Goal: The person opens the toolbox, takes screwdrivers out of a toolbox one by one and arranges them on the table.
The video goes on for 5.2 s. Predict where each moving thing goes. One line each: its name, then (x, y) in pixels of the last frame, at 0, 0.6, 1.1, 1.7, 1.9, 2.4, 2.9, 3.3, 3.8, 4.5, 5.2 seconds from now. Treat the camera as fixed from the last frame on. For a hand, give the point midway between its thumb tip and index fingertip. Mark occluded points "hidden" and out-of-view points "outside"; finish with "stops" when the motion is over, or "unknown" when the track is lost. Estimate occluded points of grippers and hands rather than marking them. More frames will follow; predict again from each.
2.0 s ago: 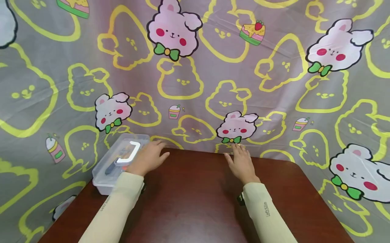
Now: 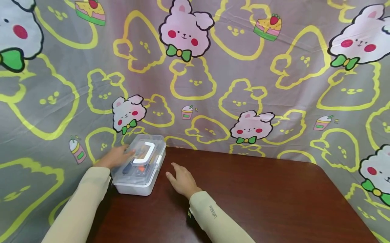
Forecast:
white toolbox with clear lid: (140, 165) (141, 164) (145, 163) (149, 165) (151, 166) (158, 168) (165, 171) (172, 173) (178, 174) (186, 176) (187, 178)
left hand: (130, 148) (131, 148) (133, 150) (137, 153) (138, 155) (142, 158) (151, 161) (158, 163) (166, 165) (174, 167) (174, 167)
right hand: (169, 168) (158, 168) (148, 167) (153, 170) (156, 172) (164, 176) (172, 180) (180, 181) (188, 184) (197, 187) (203, 184)

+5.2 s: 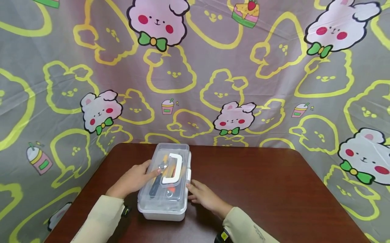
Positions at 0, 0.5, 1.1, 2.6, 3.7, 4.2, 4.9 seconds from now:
left hand: (156, 166) (177, 188) (187, 214) (181, 211) (181, 211) (178, 205) (171, 195)
right hand: (187, 182) (189, 173) (188, 174) (188, 174) (191, 175) (194, 179) (195, 184)

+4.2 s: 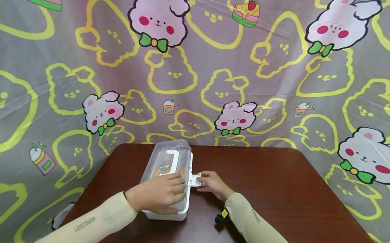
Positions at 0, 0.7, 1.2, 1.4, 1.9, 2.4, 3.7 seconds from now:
white toolbox with clear lid: (168, 178) (169, 180) (169, 182) (168, 181) (163, 182) (158, 182) (151, 180)
left hand: (180, 204) (173, 195) (165, 191) (159, 187) (135, 180) (113, 177) (95, 173)

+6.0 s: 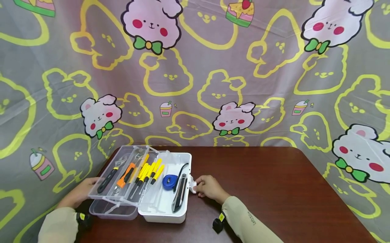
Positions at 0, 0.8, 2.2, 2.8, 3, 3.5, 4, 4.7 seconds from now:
right hand: (193, 188) (192, 188) (193, 187) (194, 177) (189, 171) (177, 165) (168, 163) (161, 161)

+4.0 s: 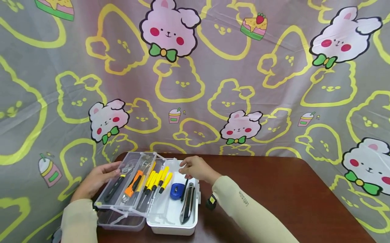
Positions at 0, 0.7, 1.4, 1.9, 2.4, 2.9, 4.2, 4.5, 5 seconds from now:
right hand: (178, 171) (170, 168) (167, 172) (164, 170) (164, 171) (164, 170) (164, 168) (166, 168) (162, 164)

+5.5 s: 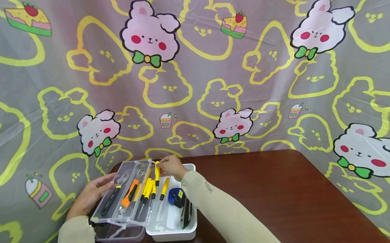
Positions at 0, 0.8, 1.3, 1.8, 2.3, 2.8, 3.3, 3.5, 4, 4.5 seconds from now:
yellow-handled screwdriver: (157, 181) (162, 176) (167, 174) (173, 172) (182, 171) (191, 171) (201, 172) (206, 174) (218, 177) (223, 179)
right hand: (155, 166) (160, 162) (164, 161) (169, 158) (178, 157) (188, 157) (198, 158) (203, 160) (214, 163) (221, 167)

